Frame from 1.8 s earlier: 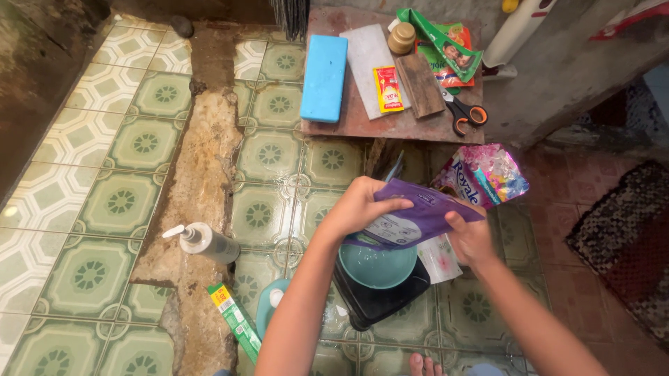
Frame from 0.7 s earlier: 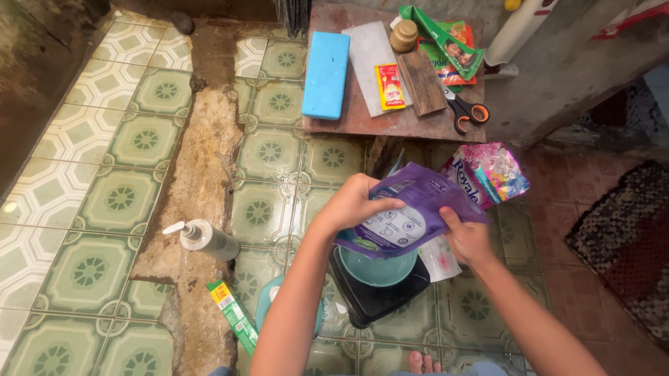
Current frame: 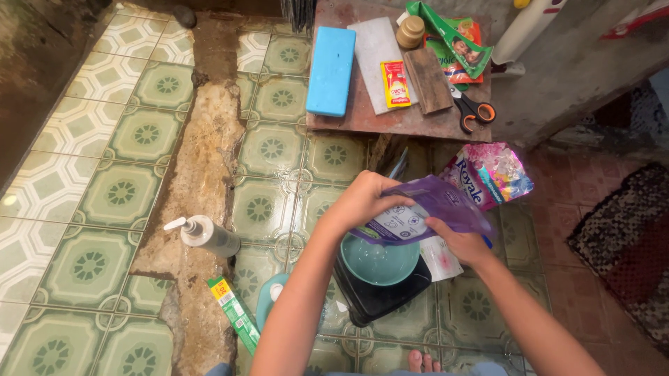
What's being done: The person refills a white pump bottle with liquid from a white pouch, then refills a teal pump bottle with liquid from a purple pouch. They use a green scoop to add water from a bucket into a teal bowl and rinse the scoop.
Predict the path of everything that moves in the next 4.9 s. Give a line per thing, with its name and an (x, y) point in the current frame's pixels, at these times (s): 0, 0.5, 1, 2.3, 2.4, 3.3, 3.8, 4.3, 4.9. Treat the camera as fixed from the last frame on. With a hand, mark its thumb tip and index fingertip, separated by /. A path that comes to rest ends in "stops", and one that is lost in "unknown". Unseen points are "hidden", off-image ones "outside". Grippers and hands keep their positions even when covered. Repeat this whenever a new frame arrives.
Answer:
purple refill pouch: (416, 212) (420, 212) (426, 210) (449, 202) (450, 202) (458, 204) (453, 205) (452, 196) (476, 211)
left hand: (409, 205)/(413, 196) (401, 211)/(397, 206) (402, 206)/(398, 201) (397, 211)/(397, 197) (397, 214)/(397, 194) (405, 225)/(400, 210) (401, 230)/(395, 196) (401, 233)/(395, 200) (388, 263)/(384, 283)
right hand: (430, 222)/(425, 212) (434, 217)/(431, 214) (421, 226)/(419, 205) (436, 218)/(430, 202) (437, 218)/(431, 203) (421, 233)/(418, 219) (417, 232)/(420, 217) (424, 228)/(424, 217) (479, 246)/(479, 232)

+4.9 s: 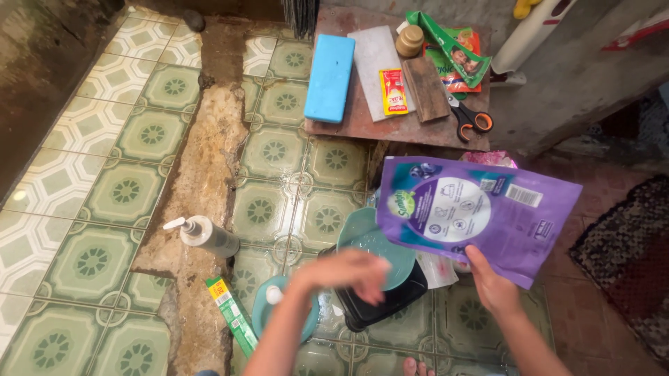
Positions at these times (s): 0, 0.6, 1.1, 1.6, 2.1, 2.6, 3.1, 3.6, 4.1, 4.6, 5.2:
purple refill pouch: (474, 214) (453, 216) (443, 217) (448, 221) (461, 223) (462, 225) (440, 229) (444, 234) (444, 233) (459, 239) (459, 245)
left hand: (384, 264)/(380, 284) (446, 258)/(458, 247) (477, 264)/(487, 262) (438, 242)/(452, 228) (402, 234)/(431, 221) (385, 231)/(416, 215) (449, 260)/(437, 234) (455, 269)/(439, 240) (456, 263)/(442, 238) (448, 261)/(440, 238) (445, 254)/(433, 232)
right hand: (476, 250)/(476, 235) (490, 268)/(483, 250) (487, 264)/(463, 253) (498, 265)/(493, 241) (514, 270)/(513, 240) (511, 276)/(509, 244) (508, 289)/(484, 251) (490, 257)/(456, 224) (475, 244)/(478, 242) (461, 232)/(459, 234) (444, 233)/(436, 228)

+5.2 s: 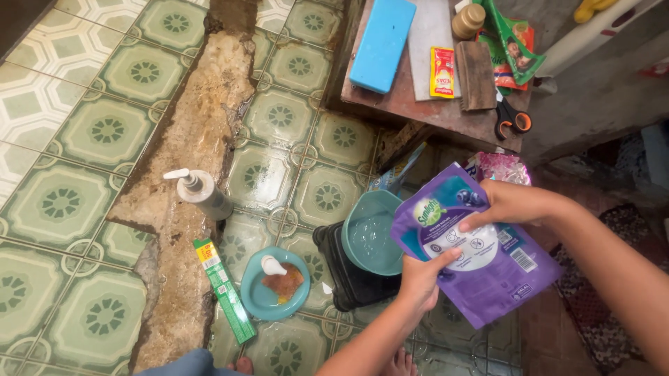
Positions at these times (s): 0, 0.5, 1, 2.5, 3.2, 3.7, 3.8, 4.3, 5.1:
purple refill pouch: (473, 245) (482, 253) (485, 261) (486, 282) (467, 285) (538, 311) (540, 317) (480, 289) hidden
left hand: (457, 252)/(445, 229) (448, 242)/(441, 225) (448, 243)/(445, 229) (411, 237)/(427, 227) (427, 238)/(437, 244) (442, 242)/(443, 236) (441, 241)/(442, 235) (436, 220)/(433, 212) outside
right hand: (462, 231)/(451, 225) (447, 212)/(441, 204) (467, 219)/(427, 174) (420, 231)/(410, 228) (440, 224)/(439, 221) (552, 275)/(541, 271) (557, 282)/(547, 280) (506, 274)/(499, 252) (165, 280)/(157, 274)

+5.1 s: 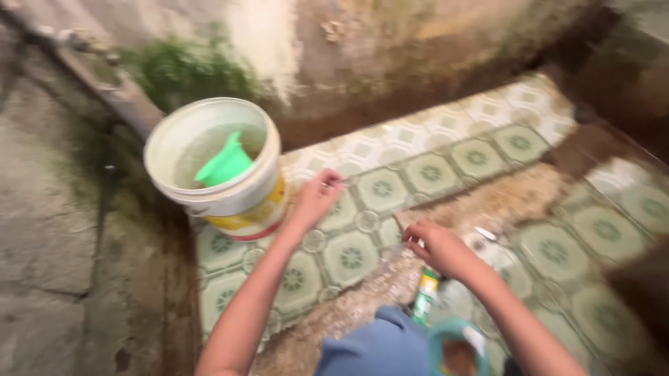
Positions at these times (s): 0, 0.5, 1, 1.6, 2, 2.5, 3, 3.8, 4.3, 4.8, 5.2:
green plastic water scoop: (225, 165) (189, 185) (154, 180) (219, 117) (443, 198) (651, 344) outside outside outside (619, 296) (570, 236)
left hand: (340, 186)/(339, 180) (178, 189)/(173, 183) (123, 154)/(122, 151) (190, 97)/(197, 90) (417, 176)/(438, 171) (559, 295)/(575, 283) (566, 315)/(576, 310) (566, 316)/(574, 312) (566, 316)/(566, 309) (521, 296)/(521, 295) (492, 256)/(492, 257)
right hand: (411, 247)/(408, 241) (352, 235)/(347, 229) (374, 240)/(369, 234) (392, 220)/(383, 199) (500, 255)/(500, 205) outside outside outside outside outside (573, 303)/(602, 304)

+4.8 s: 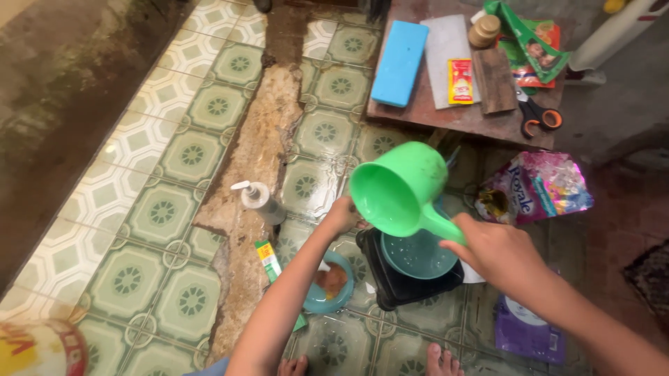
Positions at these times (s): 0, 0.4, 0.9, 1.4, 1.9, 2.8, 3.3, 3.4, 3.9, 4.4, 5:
green plastic water scoop: (397, 190) (334, 168) (327, 155) (303, 161) (308, 155) (345, 168) (341, 166) (341, 162) (333, 153) (361, 155) (363, 158)
dark green scouring pad: hidden hidden hidden hidden hidden hidden hidden hidden hidden (550, 74) (613, 75)
left hand: (368, 211)/(368, 209) (333, 192)/(334, 192) (318, 191)/(324, 193) (345, 202)/(352, 192) (327, 222)/(332, 212) (336, 236)/(339, 230) (330, 234)/(332, 228) (333, 229)/(335, 224) (349, 215)/(357, 208) (372, 221)/(376, 214) (369, 223)/(372, 217)
right hand: (444, 246)/(462, 228) (376, 218)/(393, 204) (368, 207)/(383, 191) (347, 206)/(332, 209) (352, 180)/(352, 175) (372, 184)/(361, 191) (361, 195)/(363, 199) (362, 184)/(359, 194) (521, 107)/(519, 99) (554, 85)/(568, 88) (645, 46)/(644, 48)

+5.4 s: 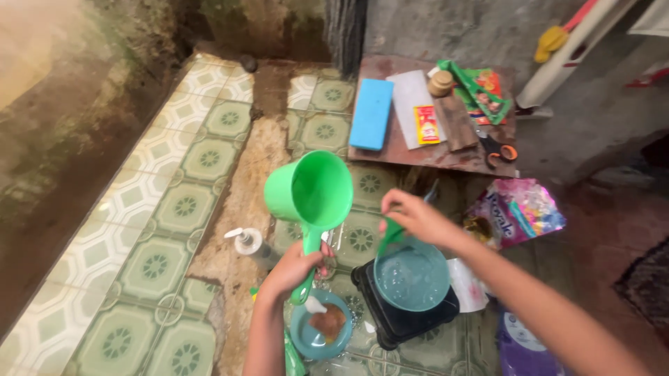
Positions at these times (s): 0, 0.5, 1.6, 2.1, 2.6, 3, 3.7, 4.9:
green plastic water scoop: (309, 191) (292, 190) (312, 190) (216, 162) outside outside (19, 274) (256, 219)
dark green scouring pad: (390, 236) (331, 224) (343, 223) (356, 206) (247, 296) (258, 310) (277, 281) (291, 264)
left hand: (323, 256)/(327, 255) (304, 251)/(301, 255) (303, 258)/(299, 250) (224, 224)/(228, 219) outside outside outside/(27, 366) (275, 283)/(270, 260)
right hand: (390, 216)/(385, 214) (335, 211)/(325, 217) (336, 218)/(335, 216) (362, 207)/(348, 197) (237, 288)/(232, 292) (245, 305)/(240, 309) (276, 275)/(262, 273) (279, 246)/(279, 258)

